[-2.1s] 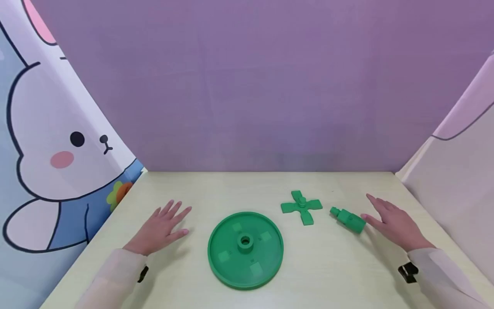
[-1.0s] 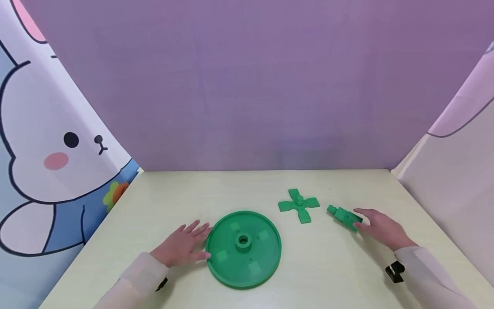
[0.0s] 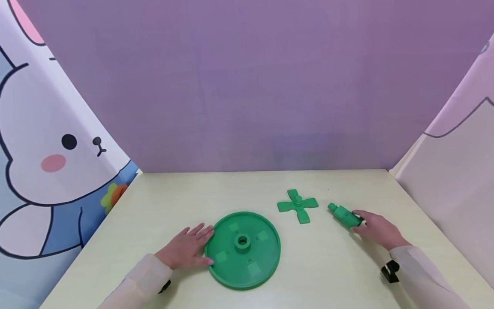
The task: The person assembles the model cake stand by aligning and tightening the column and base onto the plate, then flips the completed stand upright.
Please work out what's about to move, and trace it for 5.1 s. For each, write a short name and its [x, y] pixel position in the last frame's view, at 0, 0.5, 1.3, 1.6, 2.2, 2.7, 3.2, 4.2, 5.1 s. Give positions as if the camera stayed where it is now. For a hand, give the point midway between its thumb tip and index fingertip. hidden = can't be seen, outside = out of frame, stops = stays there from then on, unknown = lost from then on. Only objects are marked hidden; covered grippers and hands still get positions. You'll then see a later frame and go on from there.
green hexagonal column: [346, 216] [345, 216] [341, 218] [334, 214] [320, 219] [310, 225] [295, 227] [264, 230] [256, 232]
right hand: [352, 221] [350, 221] [346, 220] [340, 216] [324, 219] [315, 225] [300, 226] [270, 229] [258, 228]

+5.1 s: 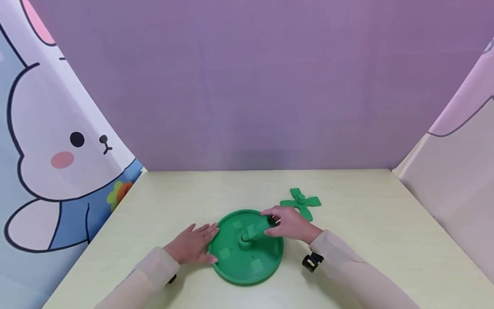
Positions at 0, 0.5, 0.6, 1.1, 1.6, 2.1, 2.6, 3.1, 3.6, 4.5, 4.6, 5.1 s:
green hexagonal column: [259, 229] [254, 227] [254, 227] [253, 227] [250, 228] [248, 230] stops
right hand: [261, 225] [253, 221] [253, 221] [250, 220] [245, 221] [240, 224] stops

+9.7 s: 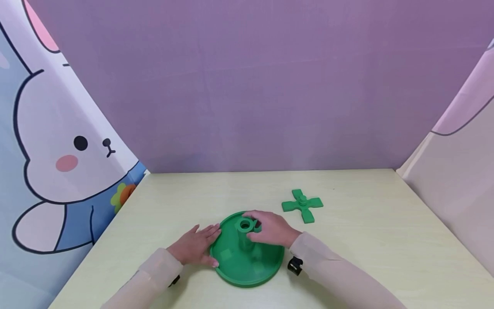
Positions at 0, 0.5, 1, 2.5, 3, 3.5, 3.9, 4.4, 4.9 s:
right hand: [242, 226] [244, 228] [242, 225] [272, 210] [298, 208] [306, 210] [307, 214] [306, 215] [312, 215]

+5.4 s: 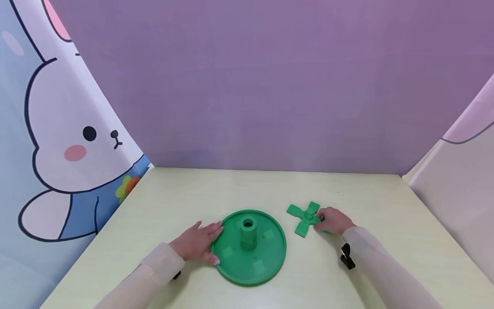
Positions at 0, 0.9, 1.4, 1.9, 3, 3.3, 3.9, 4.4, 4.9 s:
green cross-shaped base: [307, 218] [297, 218] [297, 218] [292, 207] [263, 203] [257, 202] [247, 209] [245, 213] [244, 219]
right hand: [316, 226] [304, 218] [305, 217] [301, 207] [269, 209] [263, 210] [253, 220] [252, 227] [250, 235]

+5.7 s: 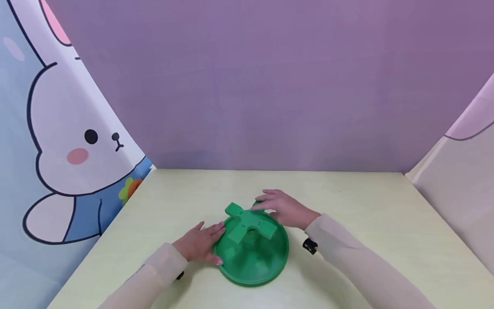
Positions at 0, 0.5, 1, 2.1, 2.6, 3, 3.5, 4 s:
right hand: [259, 214] [256, 216] [258, 216] [256, 219] [249, 224] [249, 218] [254, 221] [255, 226]

